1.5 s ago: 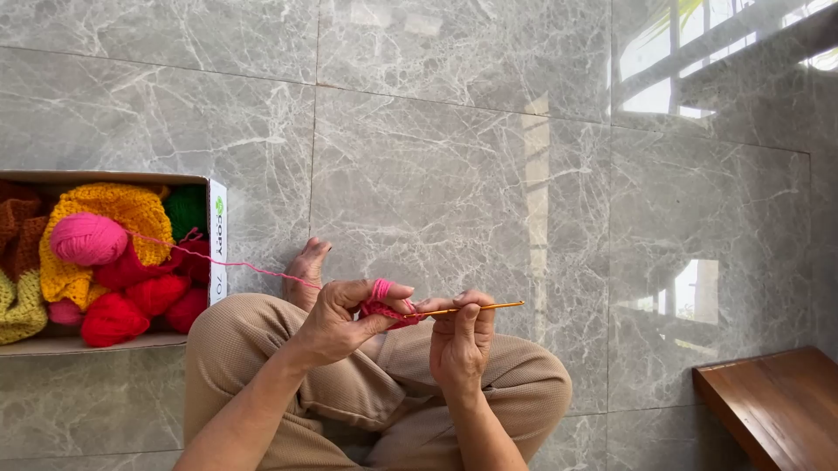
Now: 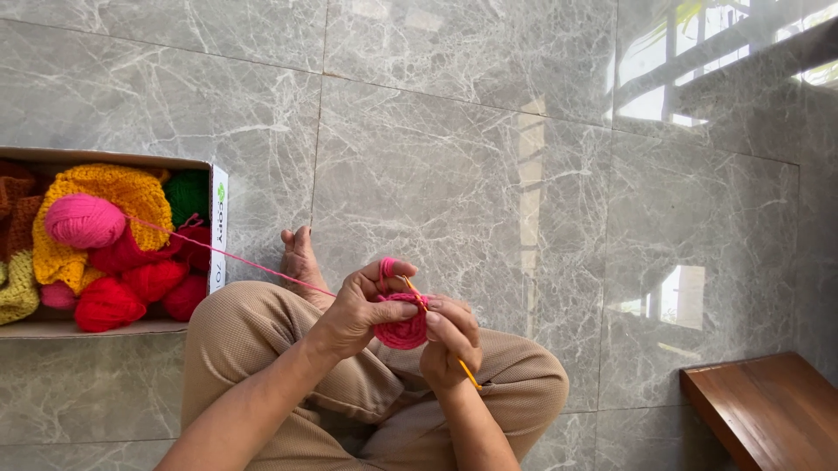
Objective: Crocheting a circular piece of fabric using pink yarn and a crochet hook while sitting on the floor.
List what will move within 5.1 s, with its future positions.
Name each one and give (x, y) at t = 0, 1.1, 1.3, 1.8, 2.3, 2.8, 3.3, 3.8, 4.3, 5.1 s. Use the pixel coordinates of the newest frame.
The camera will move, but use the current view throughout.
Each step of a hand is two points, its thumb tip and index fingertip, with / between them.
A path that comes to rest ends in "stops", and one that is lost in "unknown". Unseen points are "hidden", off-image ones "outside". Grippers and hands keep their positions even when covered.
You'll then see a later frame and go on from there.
gold crochet hook: (443, 334) (465, 293) (450, 298) (446, 308) (463, 287) (446, 296) (444, 326) (470, 323) (458, 315) (446, 319)
pink crocheted circle: (401, 322) (402, 304) (404, 308) (402, 316) (426, 308) (418, 337) (402, 315) (394, 323) (396, 322) (406, 333)
left hand: (416, 310)/(412, 270) (419, 294)/(406, 241) (425, 305)/(403, 240) (419, 310)/(386, 231) (398, 281)/(401, 235) (364, 274)/(382, 270) (417, 303)/(384, 236) (410, 315)/(410, 246) (410, 310)/(408, 246) (422, 324)/(403, 249)
right hand: (434, 331)/(427, 315) (471, 293)/(458, 288) (451, 293)/(440, 290) (439, 306)/(430, 292) (476, 283)/(460, 283) (456, 291)/(442, 295) (431, 307)/(419, 303) (469, 322)/(451, 314) (452, 315)/(444, 308) (437, 319)/(427, 303)

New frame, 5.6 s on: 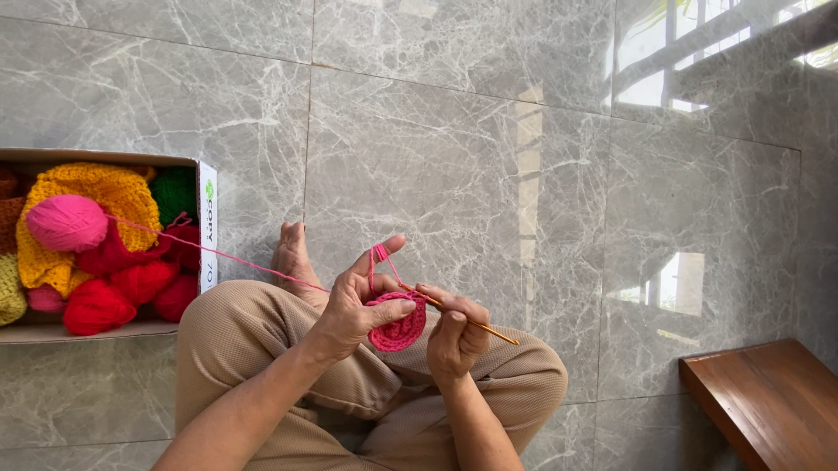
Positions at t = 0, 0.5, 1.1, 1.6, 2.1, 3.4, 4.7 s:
gold crochet hook: (460, 315) (472, 309) (458, 290) (482, 288) (466, 292) (465, 307) (453, 300)
pink crocheted circle: (395, 322) (386, 322) (421, 307) (456, 328) (420, 313) (388, 324) (390, 320)
left hand: (410, 310)/(396, 241) (404, 312)/(405, 261) (405, 295)/(413, 270) (359, 272)/(383, 232) (419, 342)/(408, 232) (405, 309)/(403, 255) (408, 312)/(405, 254)
right hand: (461, 314)/(444, 304) (483, 313)/(468, 308) (476, 288)/(456, 287) (502, 283)/(485, 285) (476, 289)/(459, 291) (470, 308)/(452, 303) (468, 298)/(451, 297)

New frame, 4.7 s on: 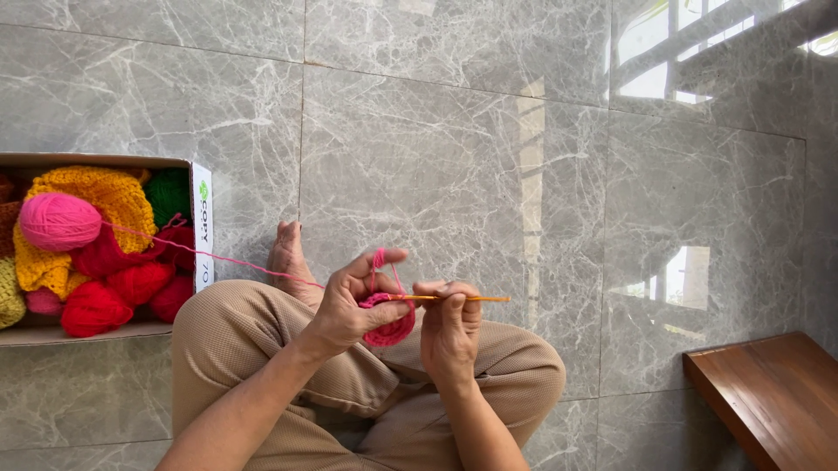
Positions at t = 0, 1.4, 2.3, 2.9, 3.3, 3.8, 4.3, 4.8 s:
gold crochet hook: (450, 298) (453, 277) (455, 299) (458, 295) (474, 301) (468, 303) (418, 331) (442, 331)
pink crocheted circle: (386, 319) (401, 303) (395, 305) (399, 315) (394, 311) (389, 311) (385, 295) (387, 320)
left hand: (405, 311)/(401, 253) (412, 305)/(373, 220) (404, 297)/(367, 228) (405, 315)/(380, 226) (406, 315)/(392, 235) (405, 311)/(400, 249) (397, 285)/(370, 231) (397, 312)/(373, 223)
right hand: (465, 297)/(448, 295) (470, 277)/(454, 277) (452, 296)/(438, 289) (473, 295)/(451, 293) (480, 306)/(460, 301) (467, 304)/(449, 302) (403, 322)/(403, 306) (438, 336)/(424, 312)

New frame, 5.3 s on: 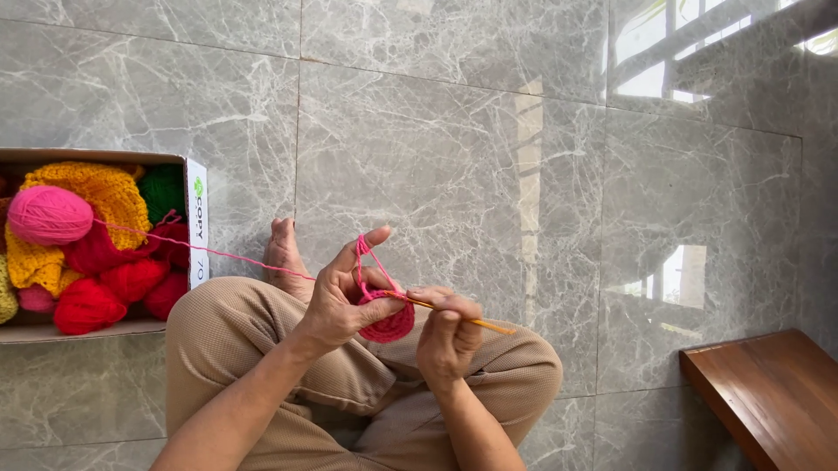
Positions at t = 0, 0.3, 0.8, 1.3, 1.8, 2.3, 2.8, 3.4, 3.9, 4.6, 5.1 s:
gold crochet hook: (453, 313) (428, 314) (468, 329) (435, 317) (442, 315) (460, 329) (461, 331) (461, 328) (465, 326) (464, 338) (469, 330)
pink crocheted circle: (386, 317) (391, 319) (384, 320) (391, 325) (388, 322) (368, 314) (370, 322) (385, 331) (369, 328) (378, 340) (394, 338)
left hand: (399, 308)/(381, 229) (402, 309)/(378, 239) (398, 311)/(392, 237) (401, 312)/(388, 245) (406, 314)/(398, 239) (382, 306)/(400, 262) (388, 314)/(407, 267) (400, 320)/(405, 243) (384, 314)/(406, 268) (392, 318)/(407, 254) (404, 322)/(406, 246)
right hand: (453, 315)/(434, 306) (410, 302)/(408, 292) (469, 328)/(451, 315) (428, 313)/(417, 300) (440, 318)/(425, 299) (454, 327)/(448, 316) (454, 328)/(449, 319) (447, 324)/(440, 314) (459, 329)/(452, 318) (452, 337)/(450, 325) (459, 331)/(453, 318)

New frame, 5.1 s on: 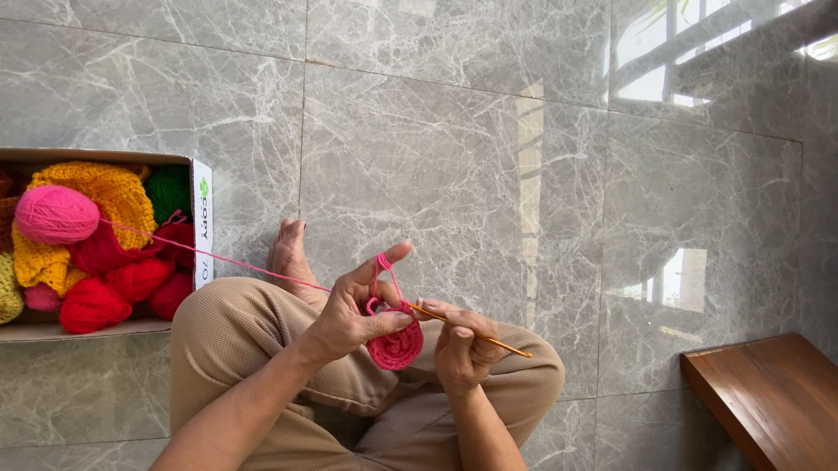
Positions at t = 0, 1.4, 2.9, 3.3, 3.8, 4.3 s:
gold crochet hook: (470, 331) (483, 323) hidden hidden (476, 224) (475, 240)
pink crocheted circle: (394, 339) (388, 335) hidden (764, 338) (411, 231) (437, 274)
left hand: (405, 323)/(407, 247) (398, 314)/(409, 272) (112, 143)/(114, 126) unknown
right hand: (460, 331)/(454, 319) (484, 327)/(470, 315) unknown

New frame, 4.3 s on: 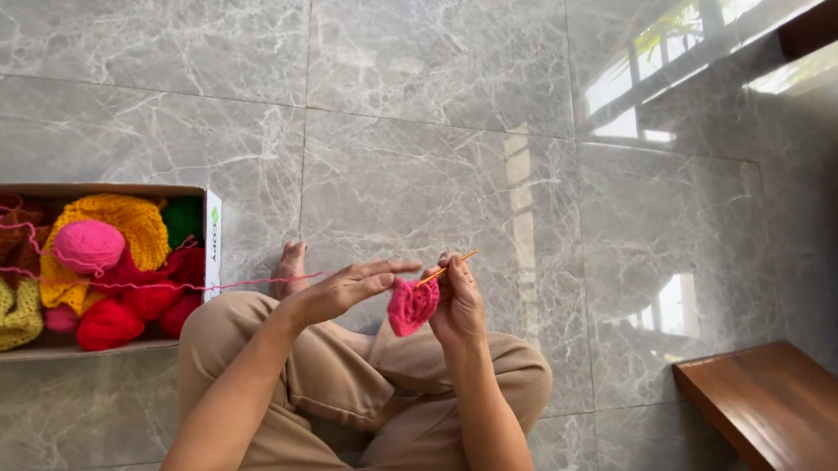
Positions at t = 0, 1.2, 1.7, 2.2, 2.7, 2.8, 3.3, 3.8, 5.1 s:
pink crocheted circle: (412, 305) (402, 287) (403, 300) (405, 298) (391, 294) (392, 295) (393, 294) (396, 299) (395, 286)
left hand: (387, 278)/(416, 267) (410, 314)/(414, 309) (402, 316)/(385, 265) (415, 334)/(393, 290) (397, 306)/(391, 288) (396, 304)/(389, 290) (390, 288)/(392, 282) (412, 324)/(396, 305) (409, 298)/(392, 281)

